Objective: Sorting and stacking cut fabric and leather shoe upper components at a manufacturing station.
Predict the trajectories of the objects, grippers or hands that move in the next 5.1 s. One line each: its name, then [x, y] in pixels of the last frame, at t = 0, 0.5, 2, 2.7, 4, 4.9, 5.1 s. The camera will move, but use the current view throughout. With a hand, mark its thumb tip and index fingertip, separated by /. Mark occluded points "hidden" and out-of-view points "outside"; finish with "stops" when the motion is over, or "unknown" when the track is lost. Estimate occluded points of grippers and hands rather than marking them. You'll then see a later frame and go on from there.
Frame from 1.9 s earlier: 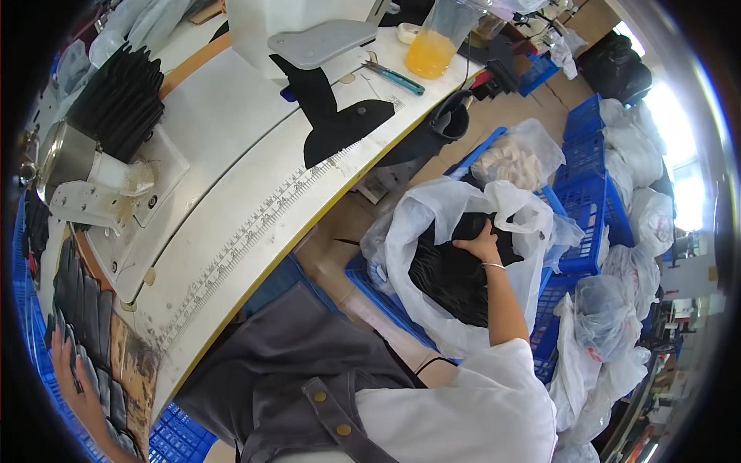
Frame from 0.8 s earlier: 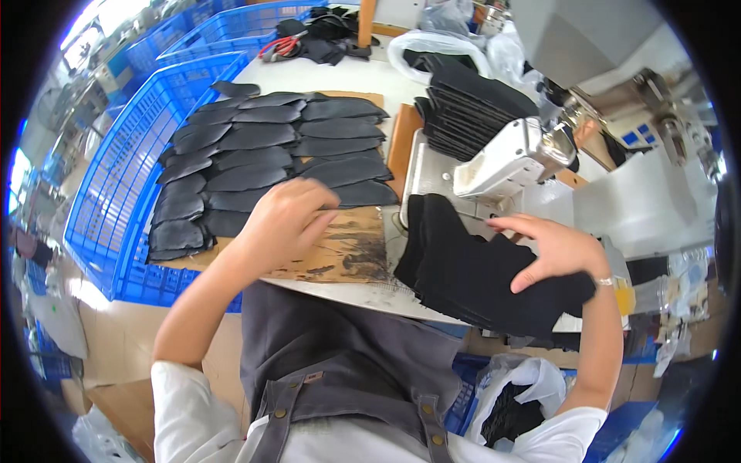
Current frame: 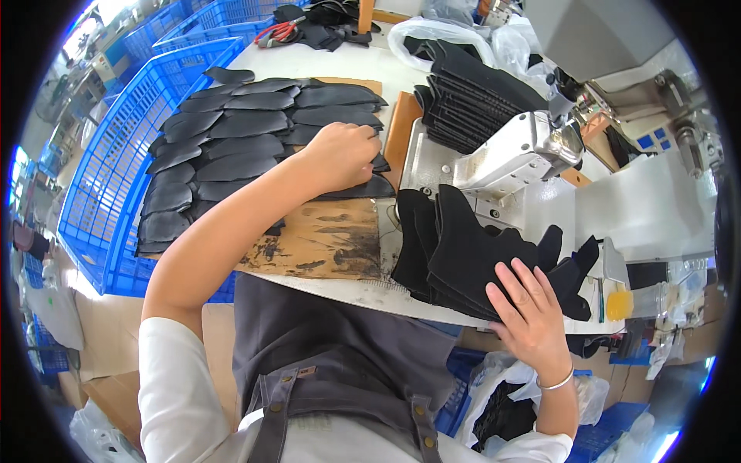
stack of black fabric uppers: [477, 262] [482, 284] stops
dark oval leather piece: [353, 166] [346, 165] [350, 171] [214, 110] [504, 292] [498, 291] [496, 289]
left hand: [364, 168]/[365, 153] [367, 161]/[377, 153] [373, 167]/[373, 161] [146, 80]/[161, 76] [484, 298]/[466, 261] [486, 291]/[473, 261] [467, 280]/[448, 256]
right hand: [493, 326]/[486, 287] [438, 217]/[431, 193] [405, 174]/[407, 175] [408, 162]/[410, 155] [510, 316]/[523, 303] [496, 313]/[525, 300] [497, 315]/[530, 305]

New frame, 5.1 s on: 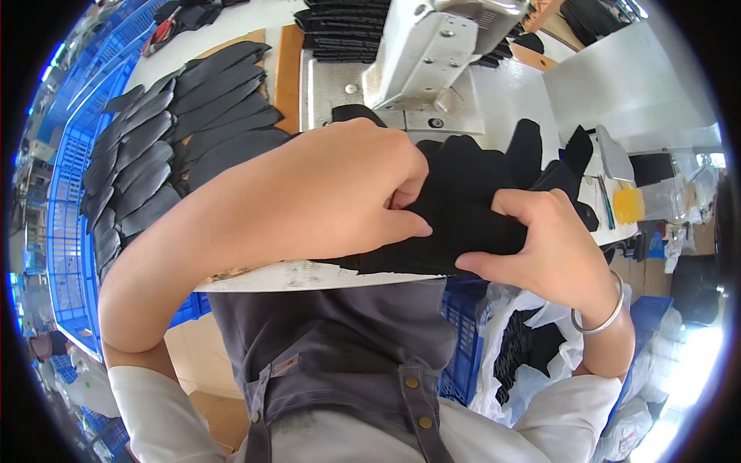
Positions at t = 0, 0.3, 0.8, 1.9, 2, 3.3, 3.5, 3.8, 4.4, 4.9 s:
dark oval leather piece: [457, 229] [454, 225] [454, 228] [460, 222] [461, 222] [461, 210] [462, 202] [437, 227] hidden hidden
black fabric shoe upper: [452, 179] [452, 179] [452, 179] [442, 179] [443, 179] [456, 173] [457, 161] [432, 158] outside outside
left hand: [410, 229]/[369, 204] [414, 227]/[376, 204] [405, 236]/[384, 207] [426, 302]/[478, 228] [427, 301]/[478, 228] [422, 263]/[448, 192] [385, 211]/[434, 143] [358, 218]/[404, 138] outside [181, 149]/[160, 141]
right hand: [472, 262]/[516, 237] [471, 260]/[513, 232] [470, 263]/[506, 230] [510, 241]/[535, 239] [510, 241]/[535, 240] [519, 227]/[528, 198] [523, 232]/[546, 186] [499, 227]/[495, 190] [468, 259]/[463, 222] [509, 283]/[498, 270]

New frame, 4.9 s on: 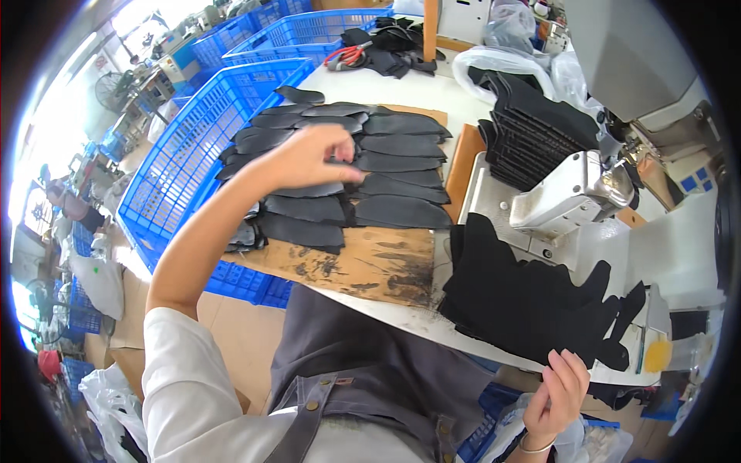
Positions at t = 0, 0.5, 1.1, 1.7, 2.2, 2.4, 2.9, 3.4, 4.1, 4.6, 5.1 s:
dark oval leather piece: [318, 171] [288, 174] [541, 326] [532, 330] [521, 324] [521, 322] [521, 322] [517, 319] [509, 319] [514, 321] [543, 326]
left hand: [361, 180]/[342, 160] [278, 154]/[270, 161] [509, 339]/[510, 285] [504, 327]/[486, 304] [497, 329]/[471, 292] [498, 330]/[474, 292] [497, 327]/[477, 290] [498, 320]/[476, 287] [492, 317]/[475, 289] [483, 319]/[516, 276] [499, 338]/[554, 300]
right hand: [549, 381]/[546, 368] [536, 388]/[536, 373] [498, 365]/[529, 325] [530, 348]/[536, 334] [517, 347]/[532, 334] [515, 348]/[533, 332] [514, 349]/[535, 331] [516, 347]/[536, 331] [517, 348]/[537, 335] [521, 344]/[540, 326] [562, 325]/[566, 340]

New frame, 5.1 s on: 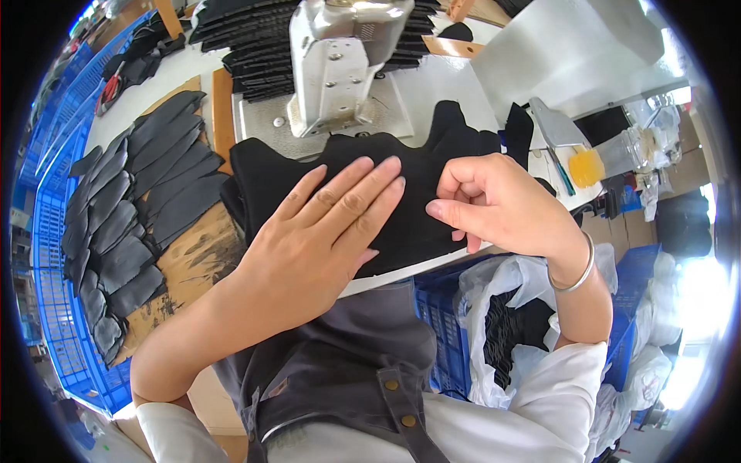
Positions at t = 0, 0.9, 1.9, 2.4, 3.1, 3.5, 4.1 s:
black fabric shoe upper: [370, 191] [367, 189] outside outside outside stops
dark oval leather piece: [112, 226] [112, 226] hidden hidden [106, 205] [106, 180] [83, 156]
left hand: [361, 265]/[392, 187] [372, 294]/[405, 215] [106, 45]/[112, 6] outside [136, 196]/[123, 167] [132, 170]/[117, 149] [79, 168]/[80, 172]
right hand: [428, 207]/[450, 218] [434, 229]/[456, 220] [399, 246]/[360, 211] [385, 256]/[345, 223] [404, 258]/[368, 229] [412, 260]/[380, 231] [420, 268]/[388, 239]

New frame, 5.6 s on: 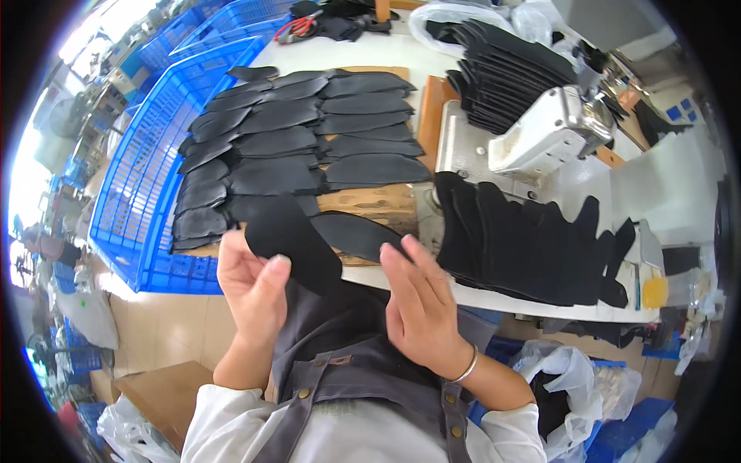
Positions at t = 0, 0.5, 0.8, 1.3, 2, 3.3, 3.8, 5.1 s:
dark oval leather piece: [292, 243] [542, 300] [555, 283] [555, 283] [554, 267] [543, 269] [547, 263] [530, 258]
black fabric shoe upper: [535, 243] [535, 243] [535, 243] [535, 243] [535, 243] [535, 243] [535, 243] [523, 226]
dark oval leather piece: [357, 235] [371, 227] stops
left hand: [281, 262]/[258, 248] [500, 285]/[510, 199] [538, 284]/[516, 264] [547, 281]/[528, 262] [537, 278]/[517, 244] [520, 266]/[500, 247] [522, 278]/[550, 226] [508, 319]/[560, 261]
right hand: [394, 292]/[393, 250] [546, 319]/[540, 290] [564, 291]/[563, 281] [562, 294]/[567, 285] [558, 285]/[569, 268] [548, 291]/[572, 267] [546, 282]/[566, 259] [570, 269]/[589, 259]

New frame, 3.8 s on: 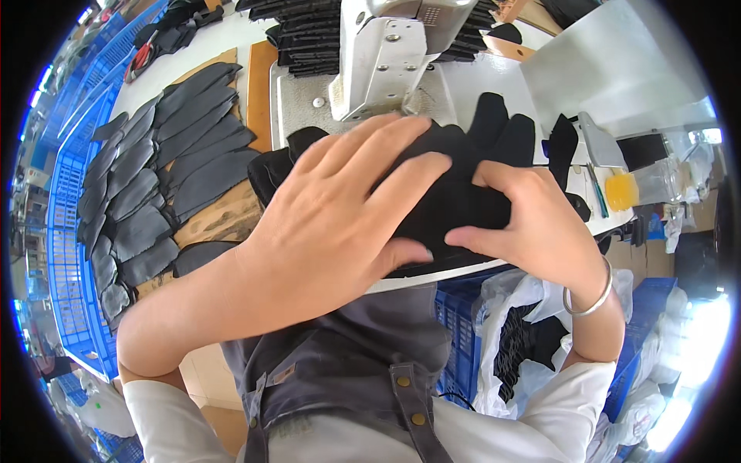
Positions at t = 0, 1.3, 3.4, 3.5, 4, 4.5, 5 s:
dark oval leather piece: [446, 214] [424, 212] hidden hidden hidden hidden hidden
black fabric shoe upper: [434, 168] [412, 169] outside outside outside hidden hidden
dark oval leather piece: [206, 257] [206, 257] [223, 273] [226, 273] [226, 272] [264, 329] [427, 200]
left hand: [410, 249]/[426, 168] [422, 295]/[470, 203] [251, 279]/[245, 273] [229, 262]/[215, 255] [260, 289]/[254, 279] [246, 328]/[214, 315] [383, 196]/[370, 151]
right hand: [457, 237]/[481, 196] [495, 202]/[521, 181] [365, 334]/[345, 317] [349, 338]/[328, 322] [347, 338]/[332, 324] [320, 359]/[311, 304] [487, 192]/[482, 174]

